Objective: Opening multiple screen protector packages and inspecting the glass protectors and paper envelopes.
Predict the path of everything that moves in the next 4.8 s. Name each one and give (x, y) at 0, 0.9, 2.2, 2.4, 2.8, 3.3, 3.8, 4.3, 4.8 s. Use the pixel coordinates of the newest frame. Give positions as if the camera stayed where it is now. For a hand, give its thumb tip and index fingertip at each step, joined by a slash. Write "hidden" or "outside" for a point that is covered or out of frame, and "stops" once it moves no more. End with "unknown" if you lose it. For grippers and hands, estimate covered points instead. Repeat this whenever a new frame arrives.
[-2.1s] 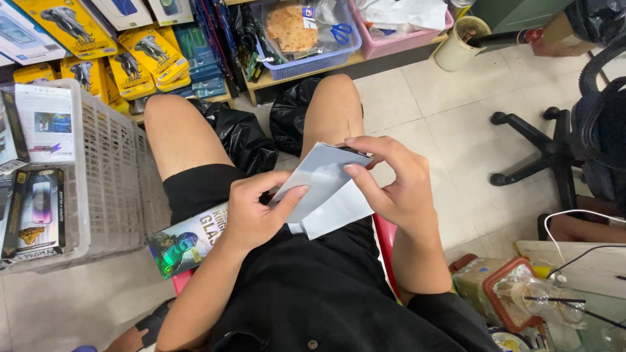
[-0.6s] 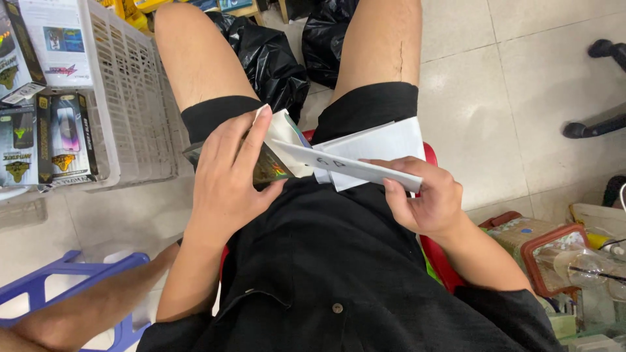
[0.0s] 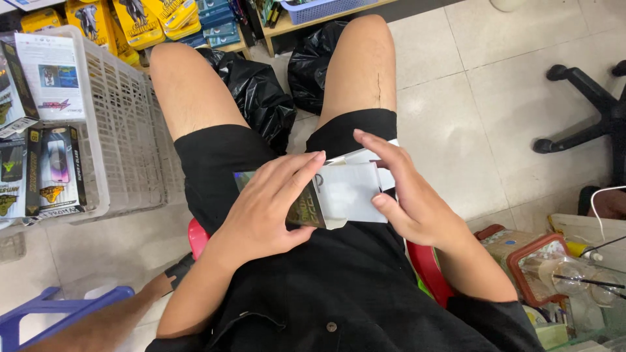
holographic screen protector box: (289, 198) (251, 178) (222, 213) stops
white paper envelope: (358, 174) (355, 173) (379, 159) (367, 162) (368, 172) (369, 218) (345, 226) (346, 244) (346, 229)
left hand: (312, 226)/(321, 155) (281, 201)/(273, 126) (345, 189)/(344, 145) (363, 196)/(365, 120) (366, 206)/(398, 162) (348, 256)/(383, 192) (329, 261)/(367, 191) (328, 272)/(375, 205) (333, 265)/(378, 196)
right hand: (369, 196)/(366, 137) (376, 158)/(383, 145) (410, 119)/(414, 118) (417, 123)/(428, 121) (376, 171)/(408, 157) (387, 273)/(401, 212) (379, 276)/(380, 245) (382, 278)/(377, 258) (376, 242)/(386, 224)

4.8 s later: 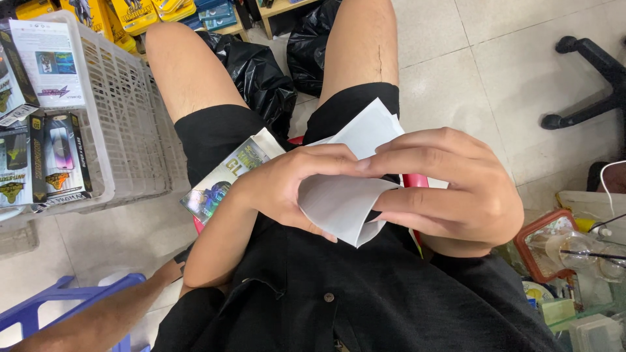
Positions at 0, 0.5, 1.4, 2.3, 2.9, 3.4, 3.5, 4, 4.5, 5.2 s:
white paper envelope: (342, 205) (310, 147) (268, 149) (254, 123) (272, 132) (290, 143) (292, 143) (282, 130) (313, 155) (322, 148)
black glass screen protector: (383, 200) (517, 157) (291, 110) (286, 116) (303, 117) (323, 140) (325, 141) (315, 127) (350, 146) (492, 122)
left hand: (332, 242)/(374, 172) (309, 171)/(341, 143) (247, 134)/(320, 90) (242, 126)/(289, 106) (262, 130)/(307, 128) (284, 144)/(349, 159) (283, 146)/(346, 172) (268, 130)/(339, 126) (310, 141)/(361, 149) (332, 151)/(325, 136)
right hand: (371, 215)/(380, 196) outside/(599, 162) (316, 224)/(294, 174) (312, 245)/(256, 173) (334, 209)/(278, 123) (382, 187)/(311, 87) (390, 173)/(319, 75) (389, 82)/(367, 28) (370, 114)/(374, 71) (599, 112)/(609, 94)

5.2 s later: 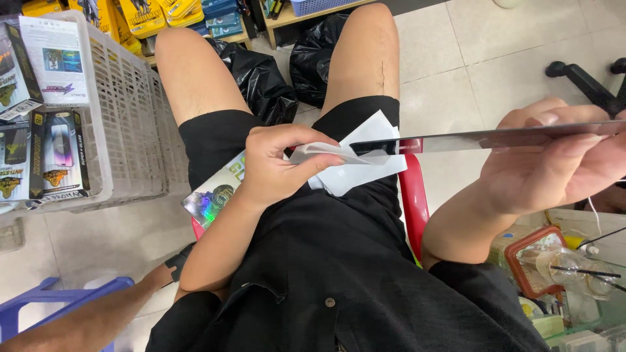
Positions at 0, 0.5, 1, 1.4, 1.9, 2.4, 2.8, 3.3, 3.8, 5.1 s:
holographic screen protector box: (223, 188) (223, 188) (223, 188) (223, 188) (223, 188) (223, 188) (248, 169) (247, 161) (249, 155) (255, 163)
white paper envelope: (328, 154) (333, 146) (331, 146) (332, 148) (330, 141) (331, 132) (361, 99) (323, 121) (344, 140) hidden
black glass screen protector: (489, 139) (491, 136) (474, 136) (445, 126) (366, 128) hidden hidden hidden hidden hidden
white paper envelope: (367, 142) (367, 142) (367, 142) (367, 142) (367, 142) (367, 142) (367, 142) (367, 142) (367, 142) (384, 131)
left hand: (337, 158)/(331, 144) (337, 153)/(332, 131) (338, 154)/(333, 132) (341, 156)/(337, 133) (333, 144)/(329, 130) (332, 140)/(328, 124) (271, 194)/(261, 147) (274, 179)/(246, 121) (278, 172)/(255, 126) (278, 173)/(252, 126)
right hand: (588, 135)/(596, 118) (573, 142)/(581, 129) (563, 136)/(621, 108) (504, 126)/(557, 107) (388, 117)/(392, 109) (348, 145)/(348, 110) (393, 99)/(407, 91) (374, 123)/(389, 111) (390, 141)/(413, 130) (410, 105)/(407, 99)

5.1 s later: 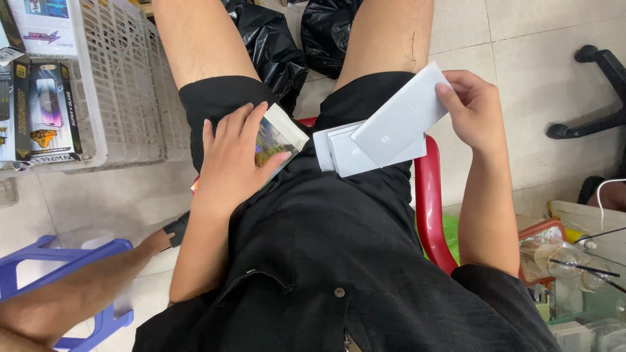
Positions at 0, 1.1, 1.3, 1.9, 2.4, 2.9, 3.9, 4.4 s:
holographic screen protector box: (264, 145) (233, 193) stops
white paper envelope: (403, 114) (387, 172) (386, 178) (369, 168) (354, 143) (381, 95) (272, 69) (324, 92)
black glass screen protector: hidden hidden hidden (405, 161) (545, 130) (404, 141) (329, 97) (355, 123)
left hand: (287, 156)/(261, 103) (381, 208)/(410, 144) (389, 216)/(411, 151) (360, 202)/(385, 147) (349, 166)/(367, 152) (358, 122)/(411, 101) (282, 86)/(328, 70) (328, 107)/(375, 121)
right hand: (436, 88)/(433, 80) (427, 197)/(438, 183) (431, 171)/(442, 154) (419, 158)/(423, 142) outside (498, 93)/(500, 85) (342, 220)/(293, 135) (434, 104)/outside

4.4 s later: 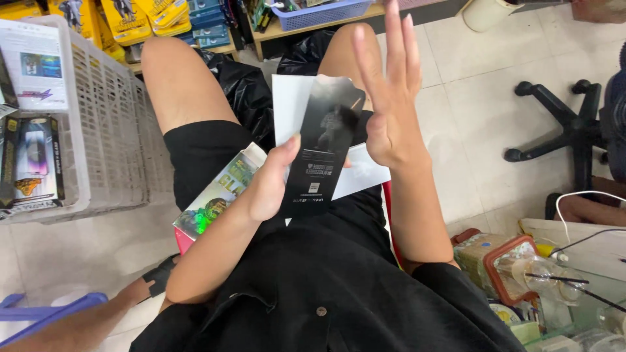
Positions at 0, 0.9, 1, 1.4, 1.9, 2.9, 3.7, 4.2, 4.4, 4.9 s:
white paper envelope: (292, 122) (260, 98) (265, 103) (309, 125) (325, 156) (322, 172) (320, 159) (319, 151) (320, 150) (298, 147)
black glass screen protector: (322, 147) (298, 120) (307, 127) (335, 164) (361, 153) (458, 169) (440, 136) (382, 140) (354, 135) hidden
left hand: (296, 135)/(339, 145) (262, 108)/(300, 93) (272, 114)/(312, 119) (310, 148)/(354, 163) (324, 159)/(333, 138) (322, 167)/(326, 136) (329, 165)/(320, 127) (324, 157)/(316, 140) (322, 155)/(315, 140) (317, 148)/(309, 128)
right hand: (377, 127)/(354, 41) (318, 219)/(274, 139) (337, 193)/(287, 114) (401, 100)/(351, 52) (365, 155)/(368, 139) (490, 166)/(531, 140) (454, 135)/(537, 104) (419, 158)/(445, 126) (381, 156)/(386, 129) (335, 167)/(327, 140)

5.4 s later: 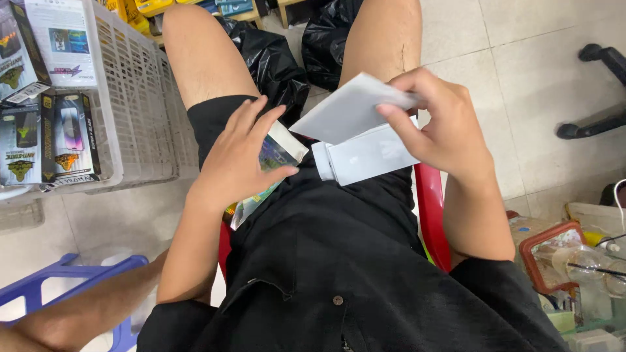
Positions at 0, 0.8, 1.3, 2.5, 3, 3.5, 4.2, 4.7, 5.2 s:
holographic screen protector box: (266, 164) (260, 156) (257, 162) (259, 165) (239, 184) stops
white paper envelope: (352, 110) (343, 153) (350, 158) hidden hidden hidden hidden hidden hidden
white paper envelope: (372, 154) (372, 154) (372, 154) (377, 145) (391, 156) (390, 160) (366, 174) (369, 157) (370, 157)
left hand: (292, 172)/(281, 107) (281, 171)/(253, 124) (283, 176)/(256, 141) (278, 193)/(261, 126) (348, 193)/(351, 128) (367, 188)/(402, 145) (347, 182)/(382, 164) (341, 181)/(380, 141) (348, 180)/(380, 139)
right hand: (381, 105)/(394, 95) (392, 163)/(395, 152) (398, 163)/(421, 148) (389, 143)/(405, 98) (426, 131)/(428, 95) (407, 153)/(425, 139) (395, 145)/(422, 136) (392, 149)/(413, 129) (389, 130)/(406, 122)

